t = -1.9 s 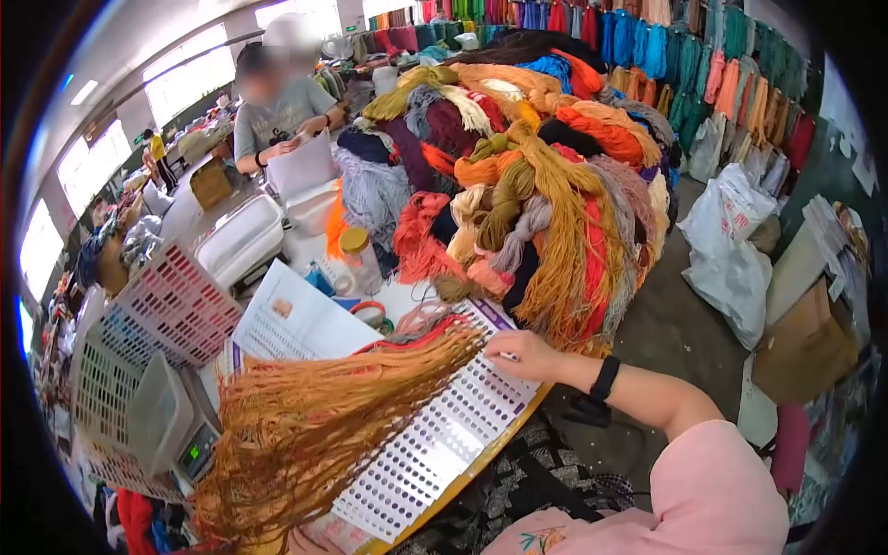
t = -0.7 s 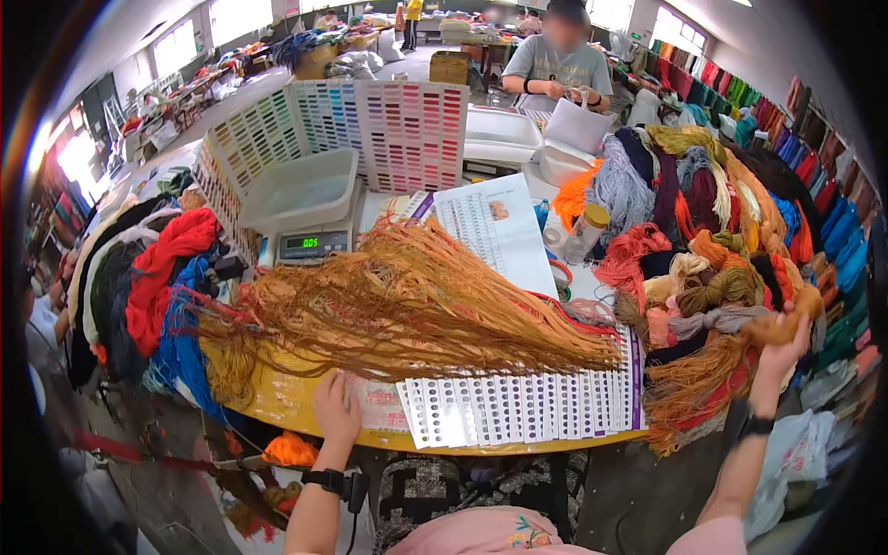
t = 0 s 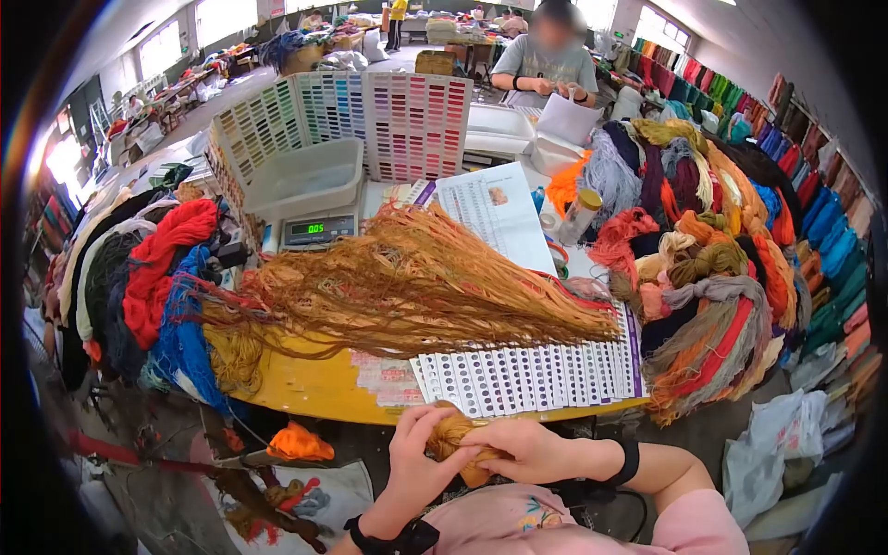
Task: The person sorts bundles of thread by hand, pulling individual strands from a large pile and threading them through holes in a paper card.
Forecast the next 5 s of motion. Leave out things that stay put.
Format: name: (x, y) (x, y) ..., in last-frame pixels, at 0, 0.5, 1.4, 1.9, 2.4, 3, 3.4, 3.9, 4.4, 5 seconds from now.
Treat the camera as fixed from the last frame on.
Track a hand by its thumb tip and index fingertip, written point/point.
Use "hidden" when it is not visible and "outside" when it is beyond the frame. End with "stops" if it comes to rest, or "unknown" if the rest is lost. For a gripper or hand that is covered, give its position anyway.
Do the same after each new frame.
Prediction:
golden-orange thread bundle: (455, 441) (465, 444) (462, 450) (399, 454) (346, 374) (159, 219) (197, 368) (441, 451) stops
left hand: (462, 446)/(448, 418) (446, 454)/(455, 434) (486, 471)/(493, 462) (260, 457)/(261, 433) (285, 383)/(341, 334) unknown
right hand: (487, 462)/(468, 440) (495, 448)/(468, 423) (494, 467)/(467, 421) (574, 464)/(573, 458) (416, 460)/(414, 457) (282, 365)/(279, 346) (437, 407)/(426, 393) (491, 443)/(480, 439) (506, 422)/(503, 428) (506, 431)/(501, 432)

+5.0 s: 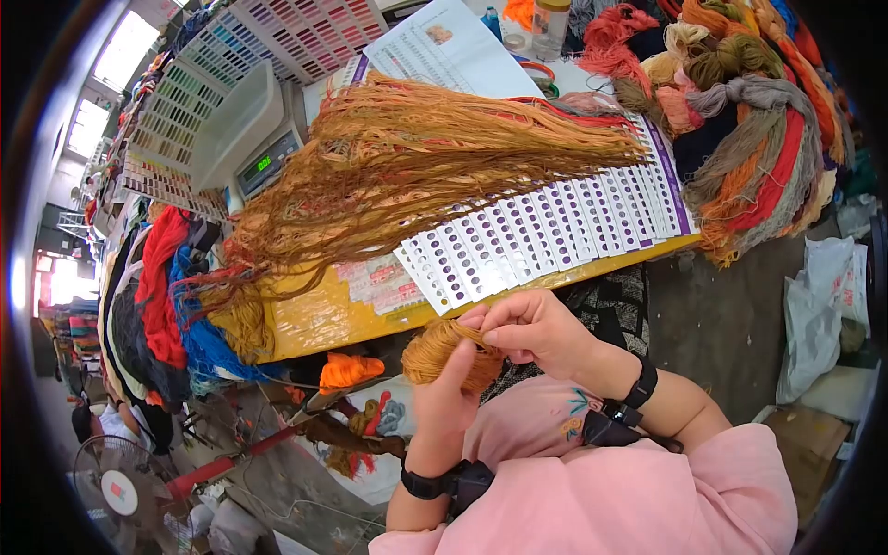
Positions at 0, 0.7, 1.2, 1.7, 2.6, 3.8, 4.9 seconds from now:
golden-orange thread bundle: (444, 355) (439, 352) (403, 351) (338, 363) (353, 284) (377, 321) (318, 375)
golden thread strand: hidden hidden (465, 307) (471, 253) (477, 200) hidden hidden
white punched paper card: (422, 279) (422, 279) (422, 279) (422, 279) (409, 278) (382, 260) (382, 260)
left hand: (457, 340)/(471, 316) (461, 338)/(464, 318) (389, 323)/(415, 309) (313, 327)/(327, 318) (373, 268)/(377, 269) (353, 297)/(398, 281) (269, 378)/(265, 375)
right hand: (491, 334)/(486, 337) (489, 337)/(485, 336) (511, 283)/(511, 283) (522, 140)/(523, 140) (401, 282)/(396, 251) (394, 307)/(394, 312) (644, 125)/(639, 139)

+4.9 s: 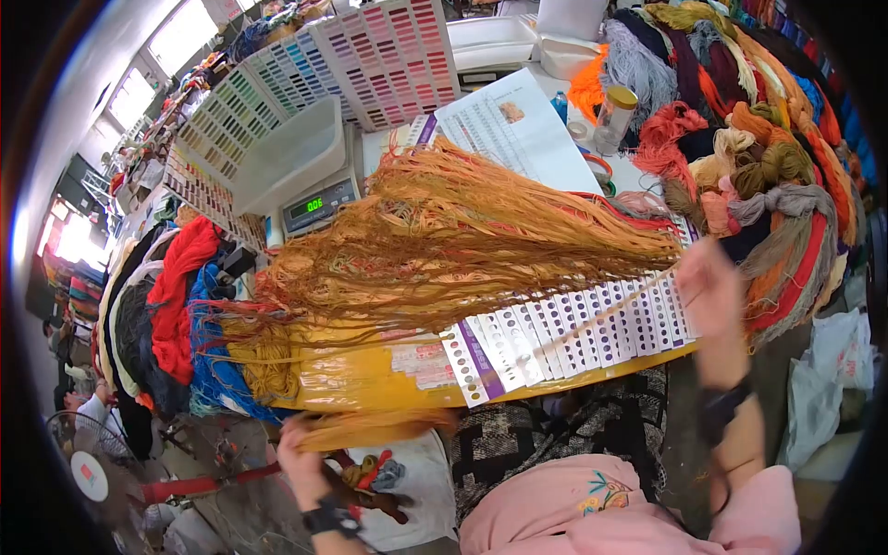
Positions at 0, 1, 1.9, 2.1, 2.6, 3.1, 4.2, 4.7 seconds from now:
golden-orange thread bundle: (340, 432) (437, 342) (329, 409) (434, 409) (472, 420) (475, 429) (442, 391) (454, 332)
golden thread strand: (604, 315) (558, 293) hidden hidden hidden hidden hidden hidden
left hand: (287, 425)/(283, 421) (464, 335)/(468, 333) (299, 387)/(315, 382) (425, 378)/(454, 367) (487, 403)/(507, 390) (483, 409)/(499, 393) (445, 341)/(456, 342) (484, 323)/(488, 328)
right hand: (708, 249)/(702, 262) (477, 353)/(475, 328) (472, 358)/(473, 328) (486, 367)/(488, 359) (517, 404)/(506, 411) (522, 409)/(512, 415) (552, 296)/(552, 295) (498, 342)/(501, 318)

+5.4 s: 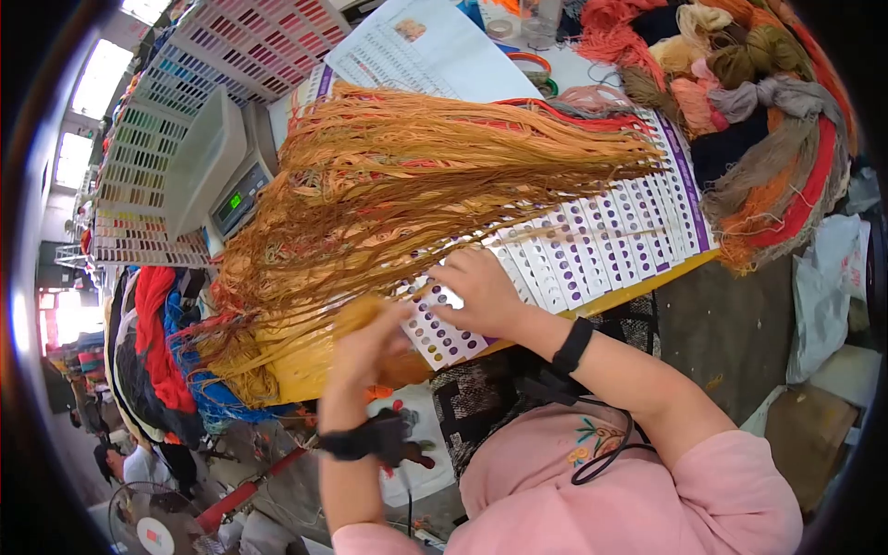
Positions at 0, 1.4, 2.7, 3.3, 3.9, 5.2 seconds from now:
golden-orange thread bundle: (366, 322) (427, 395) (401, 352) (408, 288) (370, 315) (434, 377)
golden thread strand: hidden hidden (465, 250) (528, 200) (494, 242) hidden
left hand: (400, 310)/(400, 309) (424, 363)/(447, 346) (400, 300)/(411, 291) (439, 277)/(442, 277) (397, 298)/(397, 297) (440, 349)/(456, 331)
right hand: (444, 300)/(437, 277) (455, 378)/(449, 378) (491, 235)/(492, 230) (456, 304)/(448, 270) (456, 298)/(452, 266) (486, 345)/(475, 357)

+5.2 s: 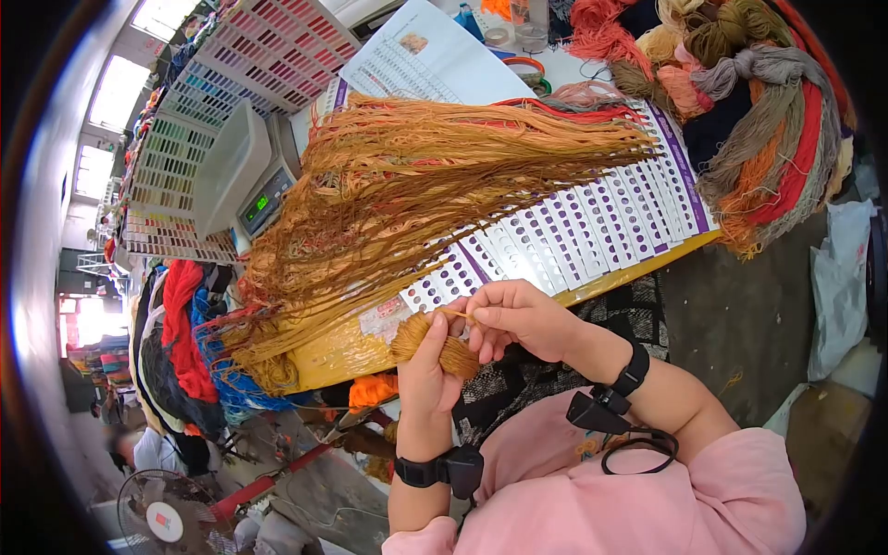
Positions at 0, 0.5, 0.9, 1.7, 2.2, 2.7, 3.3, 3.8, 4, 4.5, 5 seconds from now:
golden-orange thread bundle: (434, 344) (353, 377) (413, 305) (419, 266) (421, 275) (271, 384) (437, 354) (442, 349) (445, 348) (441, 344) (439, 354)
golden thread strand: (458, 314) (563, 225) (472, 230) (547, 188) (551, 196) (360, 296) (345, 314) hidden hidden hidden hidden
left hand: (439, 318)/(455, 303) (299, 363)/(296, 358) (429, 264)/(438, 262) (438, 254)/(446, 254) (424, 258)/(434, 241) (225, 363)/(226, 354) (415, 320)/(459, 305) (447, 324)/(471, 308) (445, 320)/(468, 304) (457, 323)/(471, 305) (444, 331)/(463, 313)
right hand: (478, 311)/(470, 324) (650, 154)/(640, 149) (496, 210)/(495, 210) (479, 262)/(476, 247) (489, 243)/(479, 240) (472, 270)/(466, 238) (460, 335)/(457, 338) (487, 320)/(480, 325) (485, 326)/(479, 331) (483, 328)/(473, 329) (484, 335)/(478, 339)

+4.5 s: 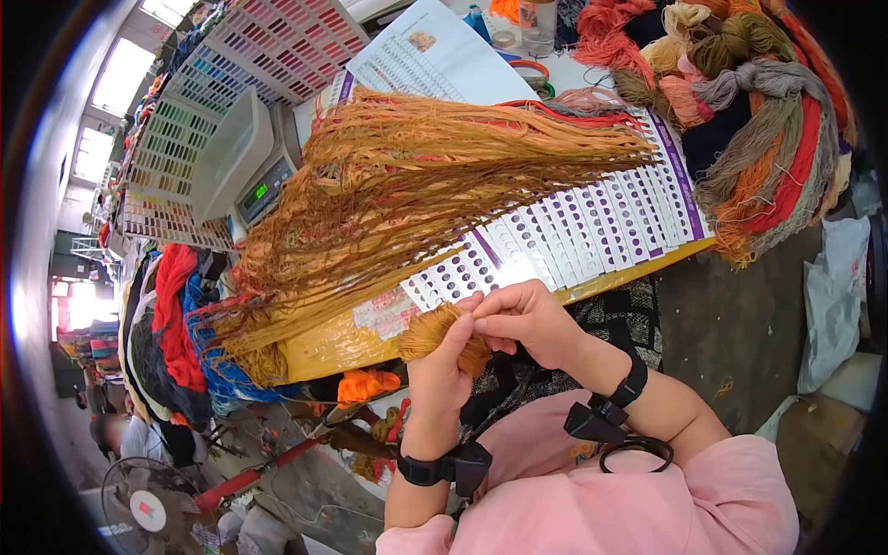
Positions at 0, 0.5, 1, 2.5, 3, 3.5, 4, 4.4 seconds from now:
golden-orange thread bundle: (438, 336) (436, 346) (433, 349) (437, 249) (374, 302) (427, 339) (464, 336) (464, 333)
golden thread strand: hidden (466, 328) (456, 342) (575, 195) (462, 238) hidden hidden hidden
left hand: (456, 315)/(470, 298) (442, 323)/(462, 307) (434, 325)/(452, 318) (463, 240)/(470, 242) (351, 250)/(361, 253) (406, 302)/(440, 289) (433, 302)/(492, 289) (475, 305)/(498, 291)
right hand: (482, 320)/(472, 322) (483, 328)/(477, 332) (473, 337)/(471, 344) (494, 251)/(494, 234) (493, 256)/(490, 228) (491, 286)/(495, 281) (484, 316)/(479, 323) (507, 309)/(501, 316)

